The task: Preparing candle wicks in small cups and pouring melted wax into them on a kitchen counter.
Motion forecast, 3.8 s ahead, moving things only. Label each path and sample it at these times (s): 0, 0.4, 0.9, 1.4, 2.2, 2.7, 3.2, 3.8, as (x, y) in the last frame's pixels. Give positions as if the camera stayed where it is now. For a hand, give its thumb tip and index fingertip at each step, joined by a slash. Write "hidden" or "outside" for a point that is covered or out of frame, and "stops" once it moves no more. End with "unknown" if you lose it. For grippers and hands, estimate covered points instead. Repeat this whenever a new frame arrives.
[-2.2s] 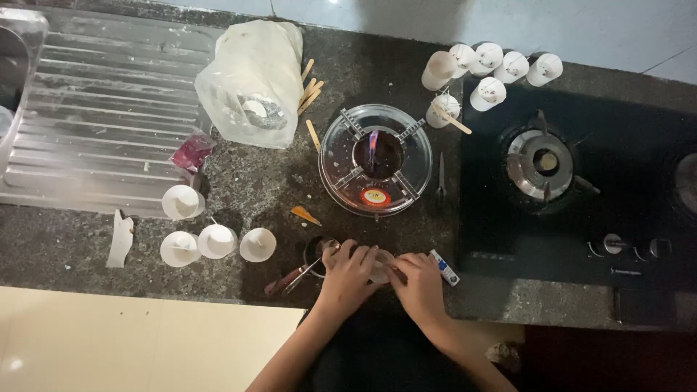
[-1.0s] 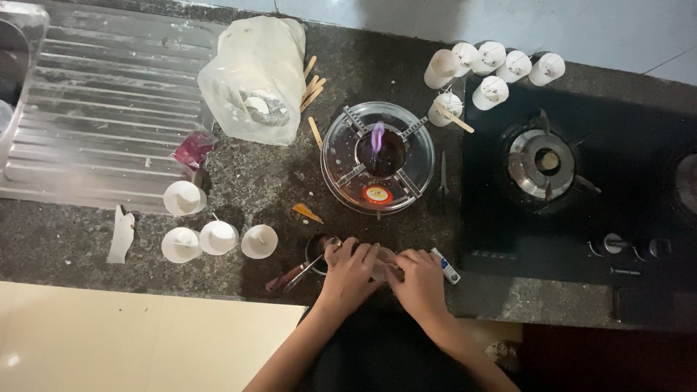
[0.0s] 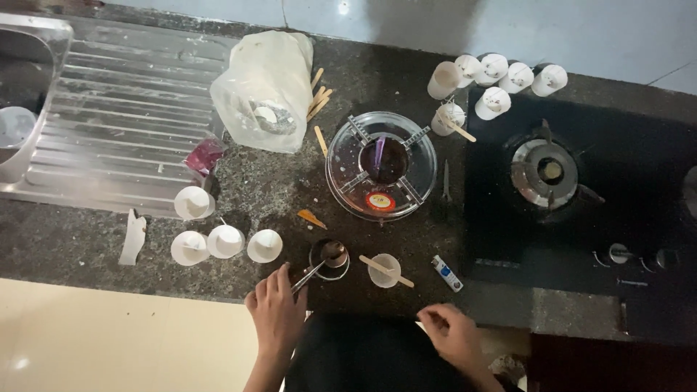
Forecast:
small steel pot with wooden handle: (326, 261) (326, 261) (330, 257) (327, 258) (332, 259) (342, 265) (347, 266) (338, 264)
metal spoon: (317, 267) (317, 267) (317, 267) (317, 267) (317, 267) (350, 282) (419, 263) (444, 255)
small translucent cup: (384, 270) (384, 270) (384, 270) (383, 269) (376, 258) stops
left hand: (305, 289)/(286, 266) (293, 302)/(269, 276) (299, 305)/(287, 303) (305, 302)/(298, 311) (321, 316)/(315, 312) (320, 318)/(314, 323) (323, 319)/(316, 321) (317, 320)/(313, 324)
right hand: (421, 318)/(419, 315) (419, 324)/(416, 325) (413, 325)/(407, 323) (395, 295)/(389, 286) (355, 327)/(351, 299) (350, 316)/(346, 304) (454, 292)/(445, 282) (441, 297)/(430, 287)

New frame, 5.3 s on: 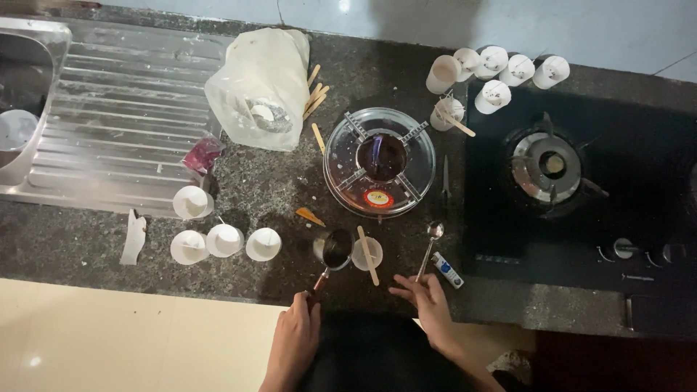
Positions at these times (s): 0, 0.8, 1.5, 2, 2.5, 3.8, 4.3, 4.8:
small steel pot with wooden handle: (332, 252) (341, 250) (345, 251) (347, 251) (350, 252) stops
left hand: (318, 308)/(314, 306) (320, 309)/(314, 294) stops

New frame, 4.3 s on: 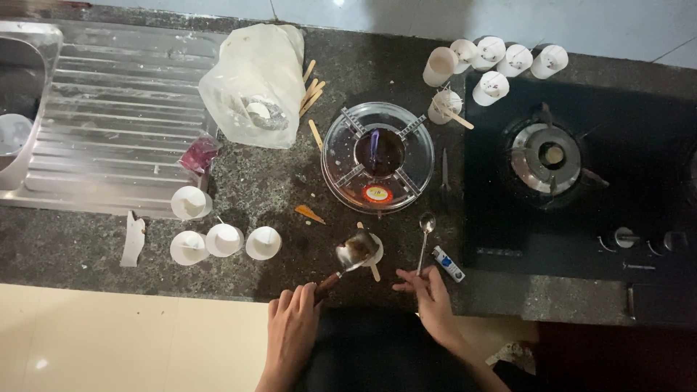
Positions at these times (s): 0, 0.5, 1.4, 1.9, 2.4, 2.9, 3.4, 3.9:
small steel pot with wooden handle: (355, 253) (355, 251) (338, 240) (269, 212) (280, 199) stops
metal spoon: (425, 240) (427, 236) (345, 264) (255, 201) stops
left hand: (321, 306)/(314, 289) (319, 303)/(315, 287) (317, 298)/(317, 308) (268, 263)/(279, 262) (283, 242)/(284, 250) (293, 255)/(279, 260) (295, 253)/(280, 256) (296, 261)/(276, 253)
right hand: (416, 275)/(408, 277) (418, 275)/(411, 275) (372, 277)/(374, 278) (390, 285)/(387, 276) (401, 283)/(397, 274) (390, 281)/(387, 278) (393, 279)/(389, 279) (391, 270)/(379, 271)

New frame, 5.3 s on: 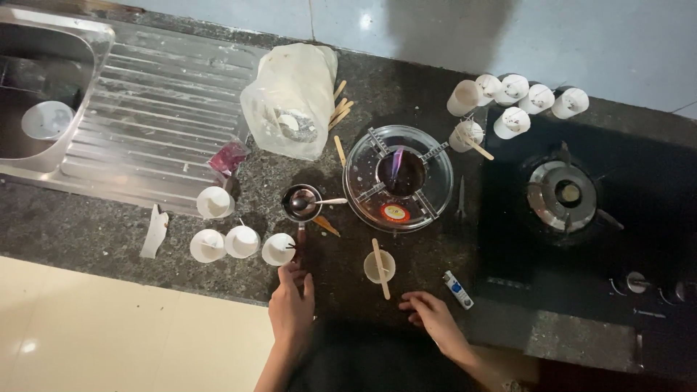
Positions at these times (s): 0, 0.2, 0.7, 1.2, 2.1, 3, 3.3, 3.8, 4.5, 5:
small clear bag of red petals: (228, 159) (228, 159) (225, 156) (211, 147) (375, 305) (379, 311) (378, 302) (358, 278) (242, 297) (234, 267)
red petal: hidden hidden hidden hidden hidden hidden (413, 306) (426, 274) (452, 282) (440, 281)
left hand: (307, 277)/(297, 269) (307, 281)/(301, 273) (221, 158)/(206, 150) (229, 154)/(200, 156) (397, 323)/(372, 289) (407, 327)/(372, 300) (406, 326)/(373, 310) (374, 290)/(373, 269) (259, 295)/(238, 304) (257, 260)/(216, 276)
right hand: (413, 298)/(402, 299) (413, 299)/(402, 298) (422, 304)/(411, 303) (438, 303)/(427, 300) (401, 308)/(410, 304) (416, 310)/(415, 312) (441, 306)/(438, 312) (442, 272)/(436, 277) (467, 276)/(461, 274) (453, 283)/(455, 275)

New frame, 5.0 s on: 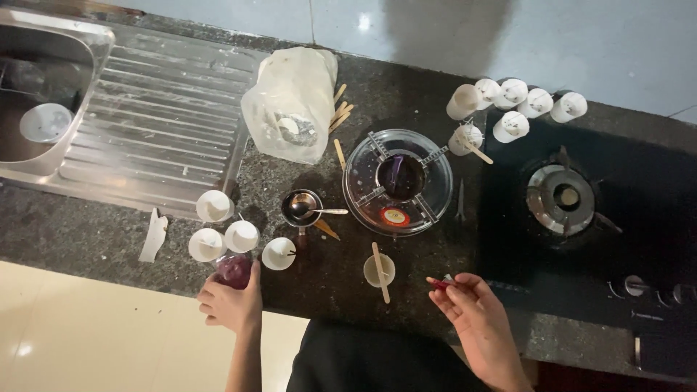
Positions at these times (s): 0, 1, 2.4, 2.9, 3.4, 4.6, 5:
red petal: (440, 284) (429, 302) hidden (363, 310) (376, 293) (382, 312) (355, 294)
left hand: (257, 263)/(216, 278) (318, 303)/(319, 300) (281, 287)/(270, 280) (360, 313)/(368, 305) (296, 289)/(289, 278) (376, 315)/(376, 314) (352, 295)/(355, 296)
right hand: (453, 286)/(455, 278) (420, 308)/(419, 300) (405, 311)/(402, 304) (358, 314)/(356, 303) (372, 300)/(368, 291) (389, 324)/(388, 306) (455, 231)/(467, 236)

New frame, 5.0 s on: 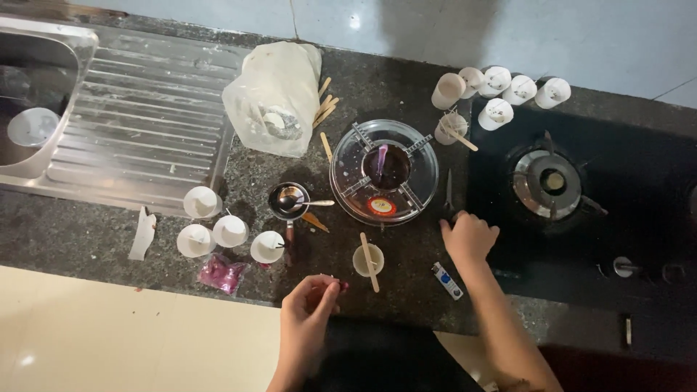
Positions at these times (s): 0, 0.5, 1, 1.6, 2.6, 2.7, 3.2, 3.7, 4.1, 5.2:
red petal: (340, 284) (344, 277) (347, 276) (359, 272) stops
black-handled scissors: (449, 203) (471, 224) (447, 299) (378, 318) (380, 313) (380, 311) (379, 309) stops
left hand: (336, 285)/(340, 286) (341, 279)/(343, 280) (343, 276)/(344, 275) (355, 277)/(359, 274) (356, 268)/(359, 269) stops
right hand: (443, 221)/(455, 226) (470, 244)/(477, 245) (423, 337)/(417, 324) (377, 336)/(387, 355) (378, 331)/(385, 348) (376, 329)/(386, 346) (376, 322)/(383, 341) stops

